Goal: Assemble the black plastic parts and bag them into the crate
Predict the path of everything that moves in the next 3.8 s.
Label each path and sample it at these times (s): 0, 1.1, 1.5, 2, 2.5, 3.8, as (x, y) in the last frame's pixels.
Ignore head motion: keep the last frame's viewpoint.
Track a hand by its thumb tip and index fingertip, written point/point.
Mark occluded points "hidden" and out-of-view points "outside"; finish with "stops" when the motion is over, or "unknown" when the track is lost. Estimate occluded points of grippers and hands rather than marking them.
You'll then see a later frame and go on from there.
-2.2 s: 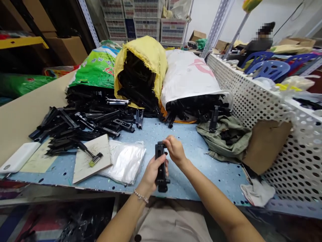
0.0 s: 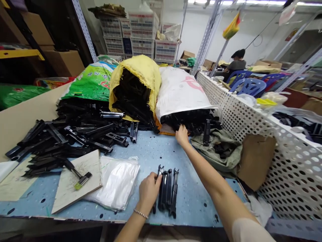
black plastic part: hidden (149, 169) (151, 183) (152, 201) hidden hidden
black plastic part: hidden (161, 141) (161, 139) (149, 166) (144, 174) (158, 184)
left hand: (160, 176)/(159, 181) (154, 159)/(151, 152) (150, 179)/(148, 175) (155, 161)/(155, 156) (150, 161)/(153, 160) (159, 167)/(163, 173)
right hand: (177, 132)/(177, 129) (156, 180)/(158, 179) (157, 141)/(163, 139) (162, 163)/(161, 167) (152, 194)/(151, 187) (166, 163)/(165, 161)

